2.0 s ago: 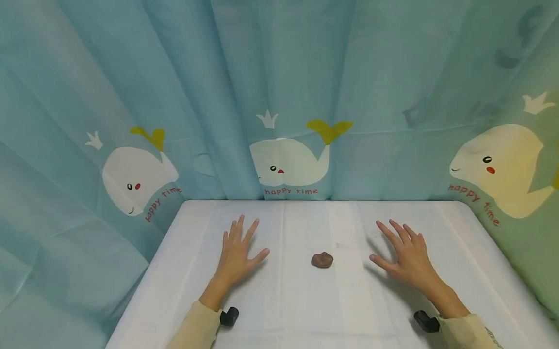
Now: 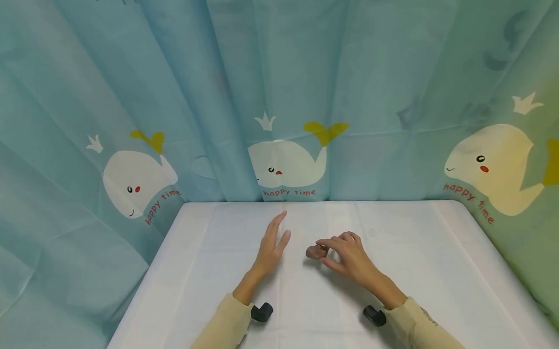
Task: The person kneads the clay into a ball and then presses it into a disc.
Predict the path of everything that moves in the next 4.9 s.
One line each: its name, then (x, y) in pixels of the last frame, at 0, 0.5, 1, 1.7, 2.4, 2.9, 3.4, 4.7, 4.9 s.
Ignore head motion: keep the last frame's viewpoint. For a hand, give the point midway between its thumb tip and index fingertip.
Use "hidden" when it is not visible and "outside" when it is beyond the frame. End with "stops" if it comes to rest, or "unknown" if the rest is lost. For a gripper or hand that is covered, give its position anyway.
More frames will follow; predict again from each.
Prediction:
brown clay lump: (316, 252) (311, 252) (312, 254) (320, 263) (323, 267) (323, 270) (324, 271) (323, 263) (325, 262)
left hand: (287, 222) (304, 218) (306, 217) (312, 222) stops
right hand: (320, 253) (314, 253) (310, 253) (328, 228) (336, 228) (335, 229) (335, 227) (337, 213) (340, 209)

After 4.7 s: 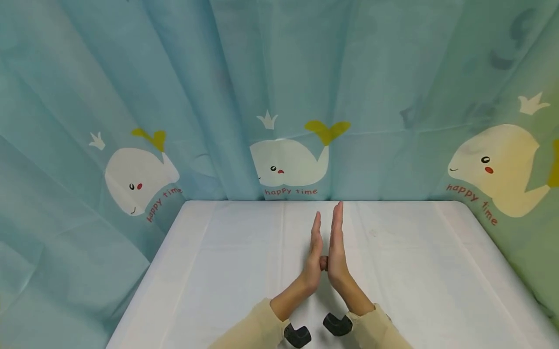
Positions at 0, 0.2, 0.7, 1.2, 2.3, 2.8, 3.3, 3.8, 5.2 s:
brown clay lump: (324, 263) (326, 262) (316, 260) (321, 256) (316, 255) (321, 252) (330, 248) (331, 247) (326, 247)
left hand: (316, 222) (316, 224) (306, 214) (307, 212) (307, 209) (309, 203) (320, 211) (320, 208) (318, 214)
right hand: (339, 213) (342, 208) (327, 217) (331, 211) (328, 214) (332, 214) (345, 200) (346, 199) (339, 196)

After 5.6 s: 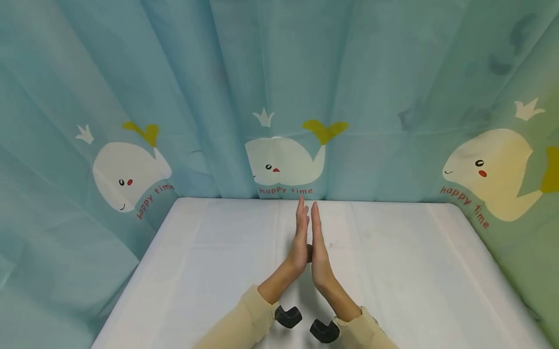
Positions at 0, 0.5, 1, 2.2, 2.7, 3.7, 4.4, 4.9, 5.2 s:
left hand: (302, 206) (310, 214) (302, 210) (311, 216) (308, 208) (311, 213) (307, 209) stops
right hand: (317, 215) (329, 210) (318, 213) (331, 206) (322, 214) (330, 204) (324, 215) (326, 212) (326, 205)

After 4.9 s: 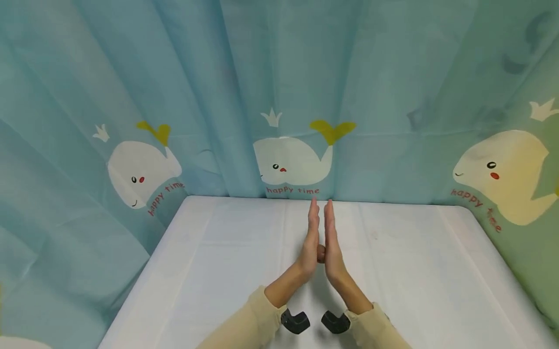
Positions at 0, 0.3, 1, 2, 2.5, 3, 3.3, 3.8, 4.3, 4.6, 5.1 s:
right hand: (332, 212) (332, 204) (329, 206) (337, 200) (326, 216) (336, 208) (329, 207) (333, 210) (334, 207) (329, 209) (334, 215)

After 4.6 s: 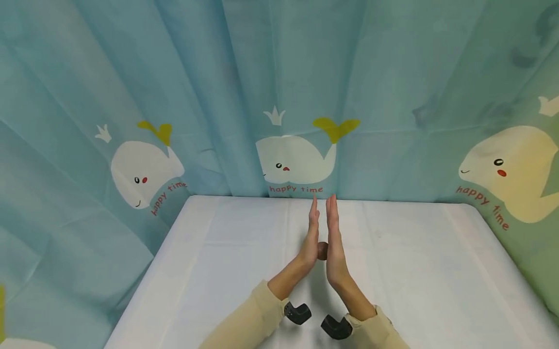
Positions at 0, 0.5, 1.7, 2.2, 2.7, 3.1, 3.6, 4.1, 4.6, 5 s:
brown clay lump: (322, 251) (326, 254) (332, 249) (323, 254) (330, 251) (324, 251) (336, 250) (326, 250) (322, 250) (330, 249)
left hand: (314, 206) (316, 202) (323, 210) (318, 201) (323, 208) (319, 197) (328, 209) (317, 203) (314, 197) (325, 206)
right hand: (334, 208) (339, 214) (345, 199) (334, 216) (344, 205) (335, 213) (351, 197) (336, 205) (338, 212) (348, 198)

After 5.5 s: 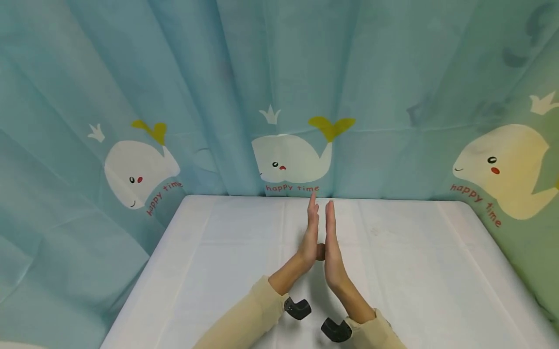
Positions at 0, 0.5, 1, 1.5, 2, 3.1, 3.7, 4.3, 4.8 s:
brown clay lump: (321, 252) (326, 252) (331, 248) (323, 251) (321, 255) (328, 254) (319, 259) (330, 256) (322, 259)
left hand: (314, 202) (317, 204) (325, 208) (318, 207) (314, 202) (319, 216) (312, 206) (324, 214) (315, 206)
right hand: (330, 213) (338, 209) (344, 201) (334, 207) (331, 218) (337, 203) (328, 220) (344, 203) (332, 217)

